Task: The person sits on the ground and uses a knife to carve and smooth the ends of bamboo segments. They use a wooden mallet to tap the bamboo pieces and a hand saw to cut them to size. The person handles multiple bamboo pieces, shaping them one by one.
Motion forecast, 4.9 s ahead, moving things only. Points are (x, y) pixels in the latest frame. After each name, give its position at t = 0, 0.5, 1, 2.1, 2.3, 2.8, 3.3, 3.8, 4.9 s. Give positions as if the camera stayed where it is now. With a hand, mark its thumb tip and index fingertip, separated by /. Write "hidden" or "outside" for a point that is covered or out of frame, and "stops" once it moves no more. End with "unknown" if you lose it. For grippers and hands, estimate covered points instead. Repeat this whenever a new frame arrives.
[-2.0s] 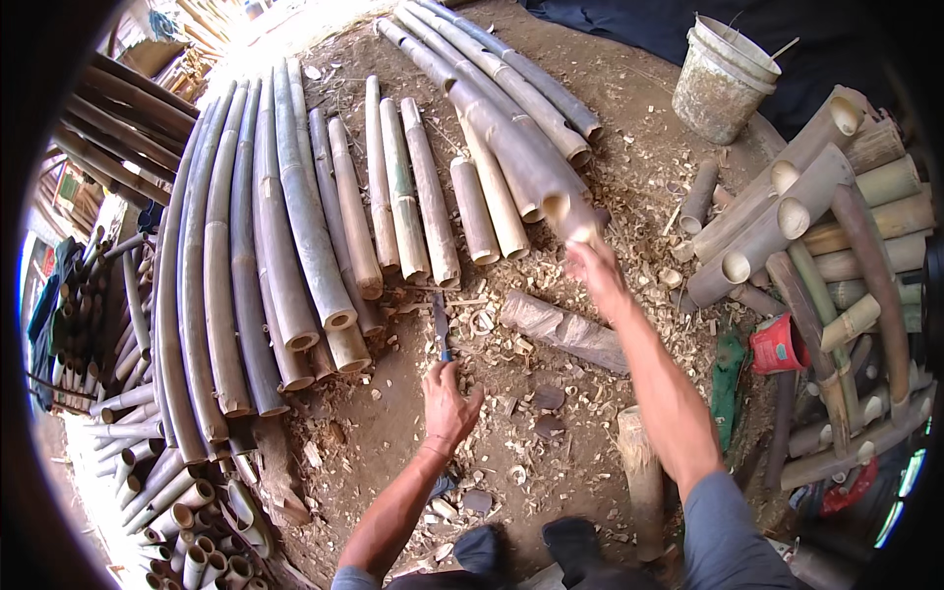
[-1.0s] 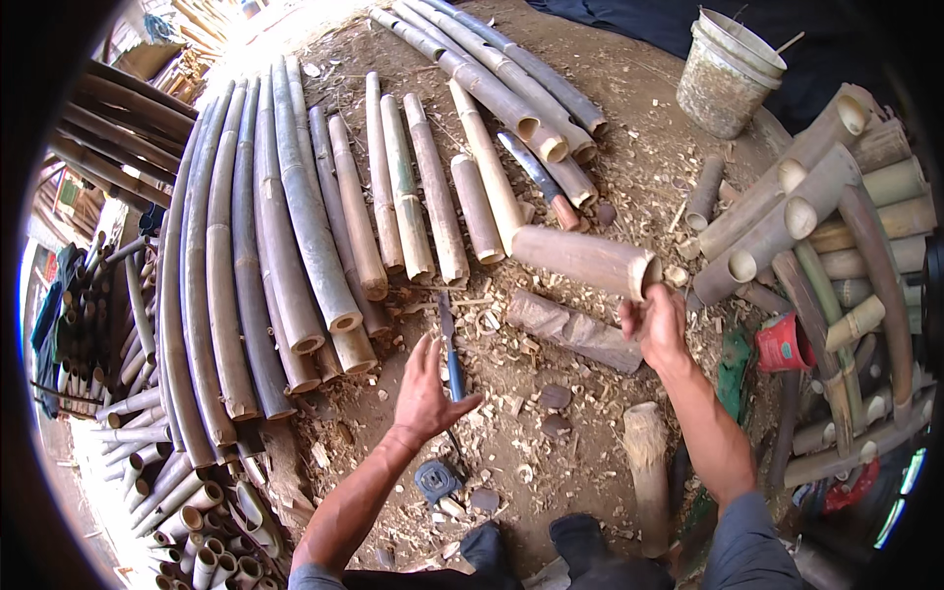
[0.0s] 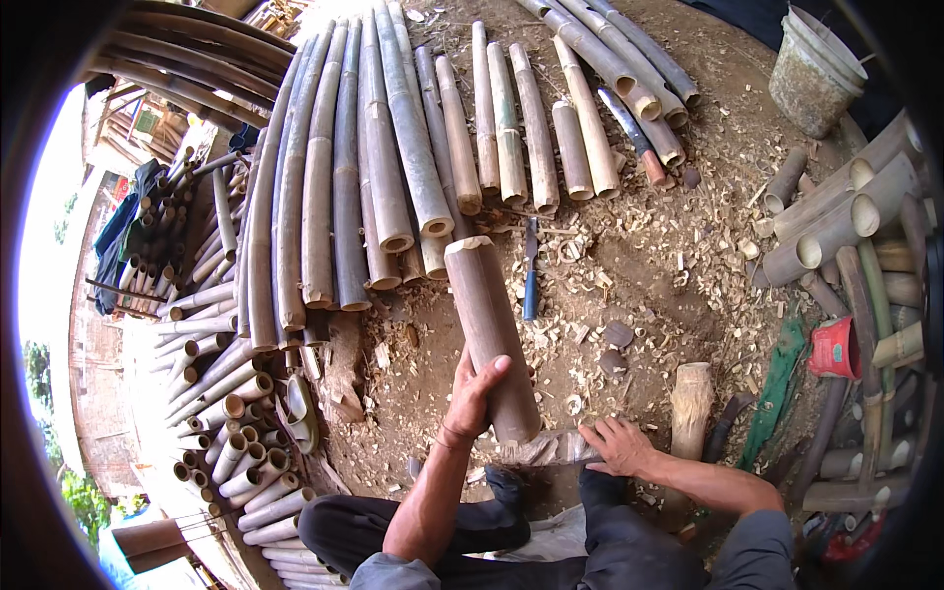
short thick bamboo segment: (493, 339) (514, 349) (545, 370) (585, 386) (580, 379) (588, 383) (583, 379) (581, 378) (575, 380)
brown wooden support log: (556, 447) (618, 290) (590, 348) (581, 352) stops
machete with wooden handle: (634, 136) (634, 136) (634, 136) (634, 136) (634, 136) (634, 130) (620, 145) (676, 282) (844, 370)
left hand: (503, 358)/(502, 341) (484, 346)/(539, 331) (531, 371)/(566, 362) (590, 394)/(581, 374) (584, 401)/(573, 379) (593, 423)/(583, 395) (588, 416)/(578, 388) (579, 412)/(576, 391) (594, 412)/(565, 394)
right hand: (587, 469)/(584, 426) (639, 330)/(657, 283) (601, 368)/(591, 326) (674, 472)/(706, 442) (679, 336)/(702, 305) (652, 196)/(651, 180) (617, 217)/(616, 195) (682, 335)/(670, 324) (842, 388)/(838, 386)

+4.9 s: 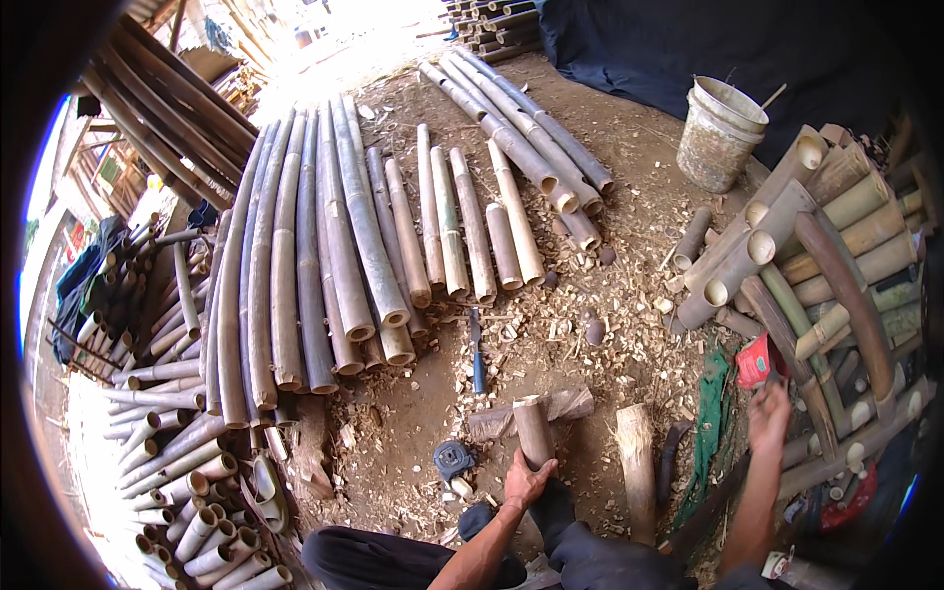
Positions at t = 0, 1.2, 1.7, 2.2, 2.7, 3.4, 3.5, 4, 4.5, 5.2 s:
machete with wooden handle: (771, 369) (607, 333) (611, 344) (614, 345) (600, 333) (613, 328) (626, 324) (723, 370) (700, 390) (627, 428)
long thin bamboo pole: (429, 204) (437, 205) (501, 350) (575, 323) (375, 373) outside outside outside outside outside
left hand: (555, 460)/(526, 450) (444, 274)/(438, 274) (511, 458)/(510, 436) (505, 376)/(484, 323) (465, 423)/(433, 402) (465, 542)/(411, 522) (474, 546)/(419, 525) (470, 560)/(419, 540) (481, 560)/(431, 537) (486, 566)/(432, 546)
right hand: (777, 385)/(774, 385) (612, 396)/(629, 378) (532, 430)/(530, 378) (619, 357)/(636, 339) (588, 405)/(605, 359) (600, 371)/(618, 363) (616, 357)/(621, 362) (712, 448)/(711, 420) (694, 441)/(684, 423) (641, 428)/(648, 427)

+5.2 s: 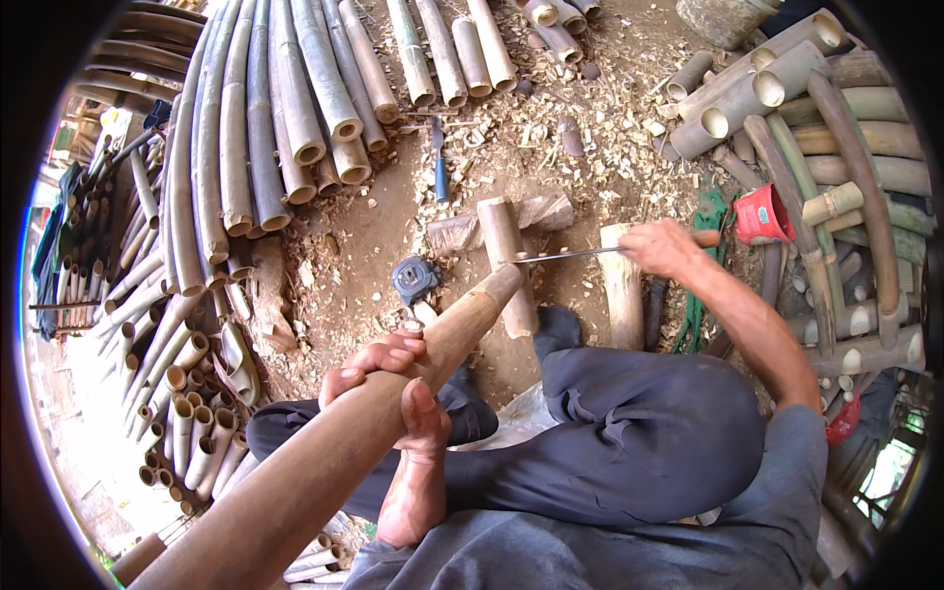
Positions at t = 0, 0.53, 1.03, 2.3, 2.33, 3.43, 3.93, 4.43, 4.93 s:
machete with wooden handle: (605, 251) (645, 245) (694, 260) (435, 180) (440, 188) (438, 267) (436, 273) (443, 268) (439, 247)
long thin bamboo pole: (376, 406) (244, 376) (260, 337) (273, 276) stops
pale wooden club mallet: (622, 292) (622, 292) (622, 292) (629, 286) (627, 286) (541, 246) (571, 156) (684, 152) (673, 186)
left hand: (421, 391)/(349, 364) (310, 329)/(289, 320) (251, 322)/(268, 325) (430, 246)/(431, 237) (426, 248)/(422, 240) (427, 282)/(397, 284) (426, 284)/(390, 290) (429, 284)/(393, 288) (419, 259)/(388, 255)
right hand: (622, 250)/(629, 251) (682, 265)/(680, 253) (720, 314)/(734, 291) (613, 332)/(660, 305) (611, 334)/(655, 307) (570, 304)/(577, 227) (587, 235)/(619, 163) (590, 242)/(637, 184) (649, 243)/(679, 188)

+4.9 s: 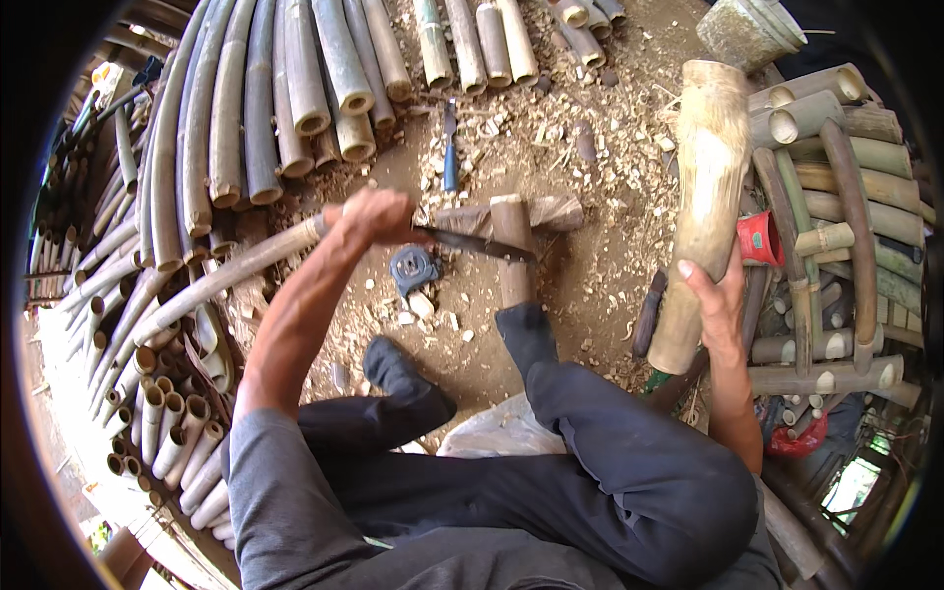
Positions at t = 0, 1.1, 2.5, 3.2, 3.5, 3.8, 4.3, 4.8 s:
machete with wooden handle: (447, 237) (455, 315) (450, 284) (448, 280) (447, 273) (460, 272) (457, 257) (452, 244)
pale wooden club mallet: (704, 214) (627, 227) (583, 276) (581, 280) (579, 274) (546, 375) (617, 294) (707, 241)
left hand: (428, 248)/(394, 241) (421, 331)/(413, 323) (420, 303)/(407, 299) (418, 293)/(406, 289) (423, 276)/(407, 276) (426, 284)/(414, 277) (431, 270)/(404, 272) (433, 250)/(390, 247)
right hand: (680, 266)/(707, 216) (620, 304)/(643, 234) (602, 307)/(574, 272) (611, 299)/(585, 257) (594, 319)/(567, 284) (584, 369)/(548, 337) (636, 378)/(651, 322) (692, 318)/(693, 266)

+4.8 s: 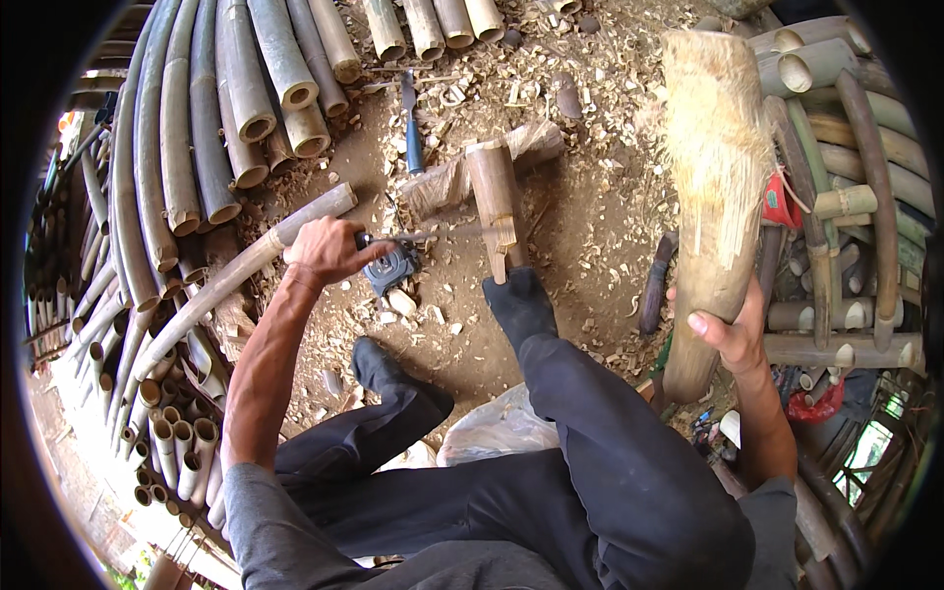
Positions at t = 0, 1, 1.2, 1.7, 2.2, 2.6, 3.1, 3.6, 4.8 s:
machete with wooden handle: (416, 236) (412, 224) (417, 223) (427, 217) (432, 286) (425, 272) (425, 264) (418, 248) (418, 219)
pale wooden club mallet: (714, 214) (518, 215) (680, 126) (668, 136) (677, 127) (531, 172) (503, 406) (565, 234) (528, 173)
left hand: (394, 248)/(350, 249) (393, 239)/(350, 248) (392, 241)/(342, 253) (403, 239)/(349, 250) (398, 300)/(383, 280) (391, 293)/(379, 279) (386, 279)/(376, 267) (392, 272)/(375, 254) (397, 234)/(362, 243)
right hand: (699, 317)/(699, 245) (560, 276)/(583, 194) (593, 200)/(648, 118) (596, 228)/(638, 156) (645, 188)/(688, 116) (579, 285)/(596, 178) (573, 334)/(524, 320) (589, 297)/(552, 262) (568, 246)/(598, 169)

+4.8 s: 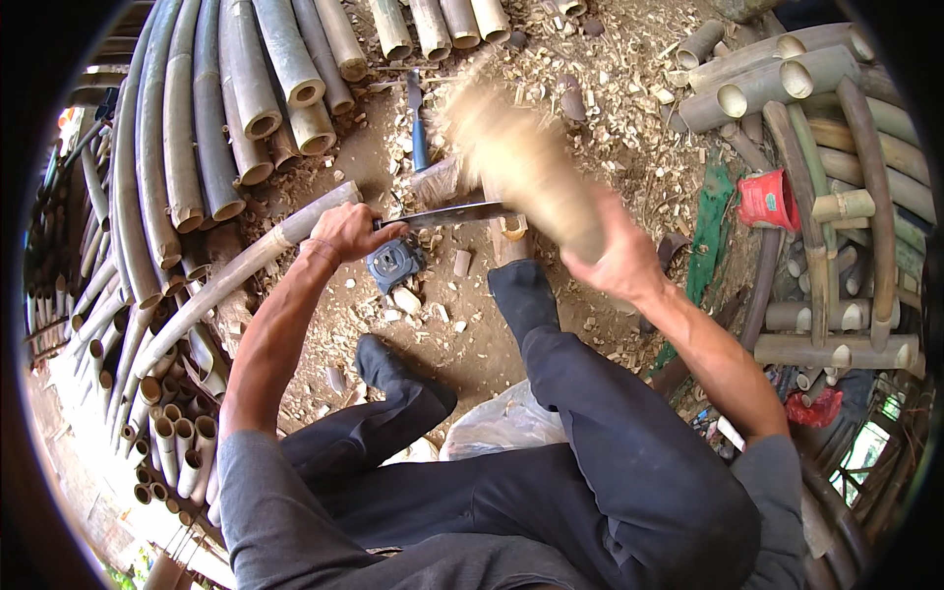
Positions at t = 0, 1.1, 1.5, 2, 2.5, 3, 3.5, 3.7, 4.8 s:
short thick bamboo segment: (507, 229) (507, 229) (507, 229) (491, 206) (405, 255) (509, 244) (504, 246) (504, 244) (506, 256)
brown wooden support log: (450, 177) (450, 177) (450, 177) (450, 177) (480, 159) (504, 210) stops
machete with wooden handle: (423, 218) (320, 201) (304, 247) (305, 260) stops
pale wooden club mallet: (538, 177) (592, 288) (609, 365) (571, 368) stops
dark-handled carving knife: (668, 252) (668, 252) (668, 252) (668, 252) (668, 252) (668, 252) (657, 271) (662, 277) (589, 282)
left hand: (403, 233)/(367, 242) (336, 218)/(337, 242) (338, 282)/(307, 279) (531, 229)/(488, 227) (441, 277)/(413, 270) (528, 296)/(494, 282) (531, 286)/(498, 277) (534, 286)/(500, 280) (543, 306)/(587, 308)
right hand: (573, 247)/(603, 173) (637, 338)/(643, 279) (621, 370)/(612, 339) (608, 323)/(624, 285) (534, 166)/(501, 129) (560, 231)/(570, 183) (638, 278)/(672, 256) (647, 273)/(677, 253) (580, 316)/(572, 294)

